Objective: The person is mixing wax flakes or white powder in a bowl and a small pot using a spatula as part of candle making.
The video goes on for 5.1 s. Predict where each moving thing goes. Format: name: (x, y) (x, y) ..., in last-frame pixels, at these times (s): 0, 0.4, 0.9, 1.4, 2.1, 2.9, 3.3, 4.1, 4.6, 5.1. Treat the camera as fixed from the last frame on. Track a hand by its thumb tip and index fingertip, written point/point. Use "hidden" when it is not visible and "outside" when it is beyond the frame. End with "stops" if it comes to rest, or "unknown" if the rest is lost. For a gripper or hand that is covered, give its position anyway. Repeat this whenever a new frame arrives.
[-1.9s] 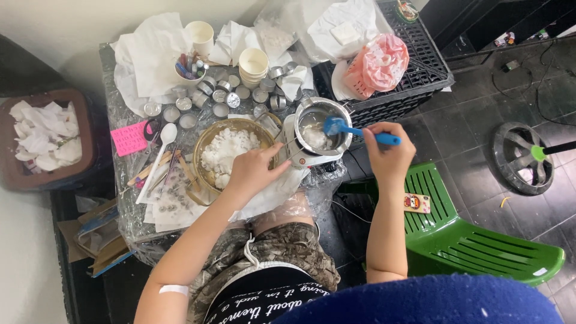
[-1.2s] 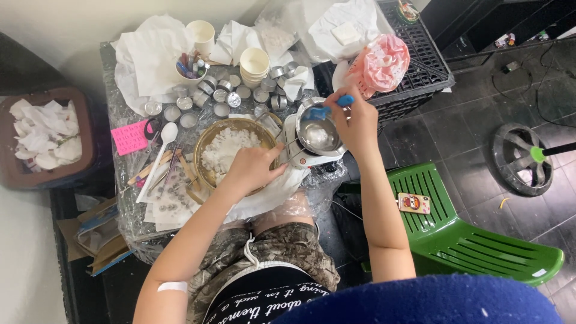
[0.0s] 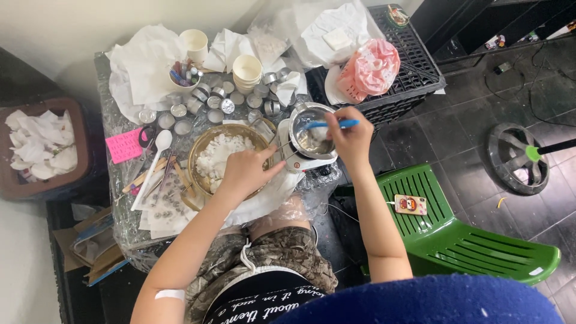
blue spatula: (328, 124) (356, 137) (349, 128) (331, 140) (343, 140) (344, 134) (365, 138) (343, 140) (346, 143) (338, 141)
right hand: (329, 114)/(333, 121) (367, 115)/(363, 125) (358, 110)/(357, 120) (339, 127)/(338, 134) (352, 125)/(352, 133) (359, 123)/(359, 128) (390, 128)/(388, 131) (358, 132)/(356, 135) (371, 133)/(366, 137) (347, 141)/(348, 140)

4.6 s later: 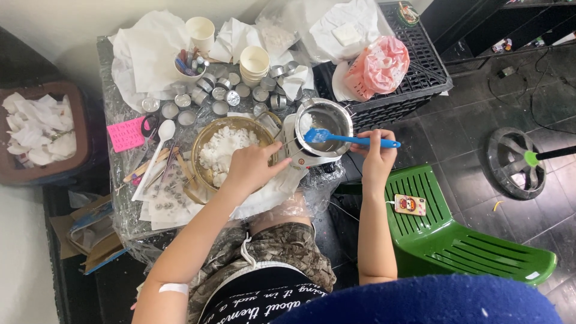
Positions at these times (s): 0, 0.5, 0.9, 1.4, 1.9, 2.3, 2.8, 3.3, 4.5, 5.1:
blue spatula: (351, 140) (344, 136) (358, 145) (353, 137) (346, 145) (353, 129) (370, 141) (350, 153) (235, 178) (253, 182)
left hand: (289, 162)/(280, 146) (289, 162)/(279, 146) (288, 160)/(278, 144) (280, 133)/(269, 113) (275, 111)/(277, 93) (274, 105)/(281, 83) (236, 163)/(233, 137) (201, 200)/(175, 184) (195, 193)/(182, 177) (200, 181)/(186, 168)
right hand: (377, 130)/(372, 134) (353, 137)/(354, 137) (369, 144)/(370, 143) (363, 138)/(365, 136) (356, 141)/(356, 139) (364, 132)/(364, 130) (399, 149)/(395, 150) (388, 163)/(379, 165) (235, 198)/(235, 187) (251, 195)/(254, 188)

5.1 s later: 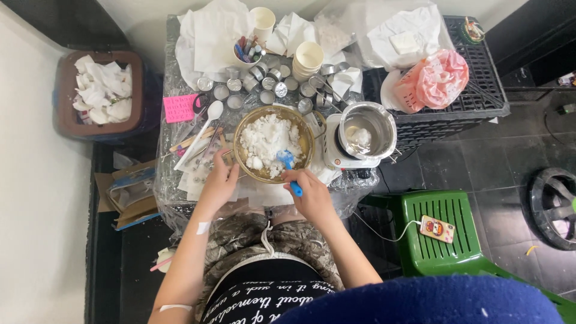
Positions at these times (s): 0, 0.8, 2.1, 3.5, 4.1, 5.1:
blue spatula: (290, 172) (297, 150) (292, 159) (300, 175) (306, 162) (297, 179)
gold two-handled bowl of wax flakes: (274, 144) (270, 144) (273, 150) (274, 159) (270, 158) (267, 157)
left hand: (238, 163)/(227, 149) (235, 165)/(224, 151) (226, 151)/(221, 147) (231, 135)/(232, 139) (225, 131)/(223, 131) (219, 134)/(222, 136)
right hand: (286, 184)/(290, 179) (300, 156)/(301, 155) (298, 170)/(296, 164) (321, 173)/(313, 174) (309, 177)/(311, 171) (316, 176)/(310, 177)

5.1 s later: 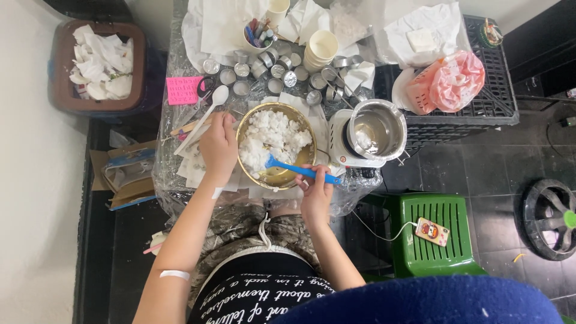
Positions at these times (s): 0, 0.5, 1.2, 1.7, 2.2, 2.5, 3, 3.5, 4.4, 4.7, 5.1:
blue spatula: (302, 171) (292, 155) (320, 165) (313, 146) (291, 176) (282, 166) (292, 145) (285, 166) (306, 169) (281, 150) (303, 164)
gold two-handled bowl of wax flakes: (275, 146) (273, 145) (275, 143) (279, 143) (276, 139) (276, 137) (278, 139) (281, 140) (286, 143) (285, 140) (281, 134)
left hand: (228, 117)/(231, 120) (223, 120)/(226, 121) (231, 113)/(231, 113) (236, 113)/(236, 107) (231, 109)/(231, 108) (229, 111)/(229, 111) (232, 110)/(230, 110) (245, 96)/(243, 97) (284, 91)/(283, 88) (274, 90)/(274, 89) (247, 94)/(244, 92)
right hand: (323, 170)/(316, 170) (295, 170)/(298, 167) (327, 170)/(322, 170) (316, 153)/(314, 149) (289, 200)/(294, 197) (283, 185)/(285, 182) (294, 158)/(292, 154) (300, 178)/(293, 185) (325, 172)/(313, 182) (289, 159)/(282, 166) (336, 160)/(315, 174)

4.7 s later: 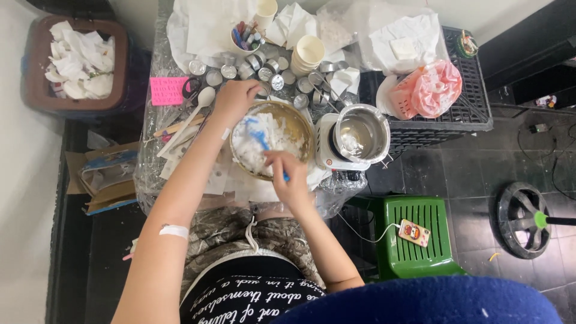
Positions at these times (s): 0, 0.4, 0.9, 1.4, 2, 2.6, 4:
blue spatula: (268, 149) (291, 163) (296, 162) (295, 164) (304, 162) (286, 147) (295, 156)
gold two-handled bowl of wax flakes: (272, 140) (268, 133) (269, 131) (268, 131) (270, 132) (258, 130) (259, 135)
left hand: (261, 89)/(261, 87) (233, 92)/(231, 90) (254, 174)/(253, 126) (246, 163)/(239, 121) (229, 106)/(227, 86) (227, 173)/(215, 165) (207, 141)/(200, 133)
right hand: (277, 158)/(270, 165) (323, 159)/(303, 173) (333, 159)/(310, 170) (324, 165)/(305, 173) (328, 174)/(312, 176) (282, 160)/(281, 161) (319, 152)/(305, 167)

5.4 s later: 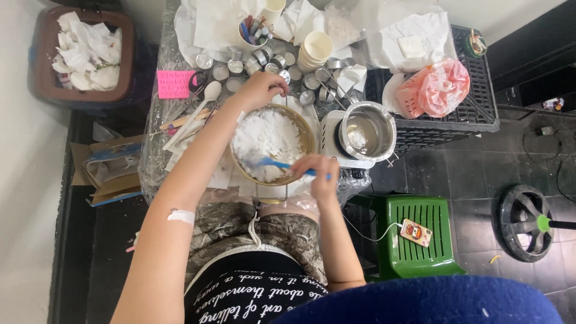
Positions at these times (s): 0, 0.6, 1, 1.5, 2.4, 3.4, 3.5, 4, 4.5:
blue spatula: (293, 167) (294, 176) (305, 140) (271, 156) (302, 140) (289, 141) (296, 131) (244, 141) (282, 140)
gold two-handled bowl of wax flakes: (272, 144) (273, 142) (263, 126) (266, 128) (264, 125) (258, 126) (258, 126) (258, 123) (265, 132)
left hand: (282, 92)/(286, 92) (272, 90)/(275, 88) (207, 121)/(207, 111) (229, 152)/(213, 143) (263, 186)/(237, 176) (260, 173)/(261, 163) (230, 121)/(220, 131) (236, 72)/(231, 74) (218, 99)/(218, 102)
right hand: (315, 158)/(296, 176) (331, 174)/(309, 189) (315, 151)/(308, 154) (277, 176)/(274, 173) (312, 150)/(304, 152) (307, 140)/(296, 150) (310, 136)/(301, 142) (239, 162)/(243, 158) (282, 154)/(281, 153)

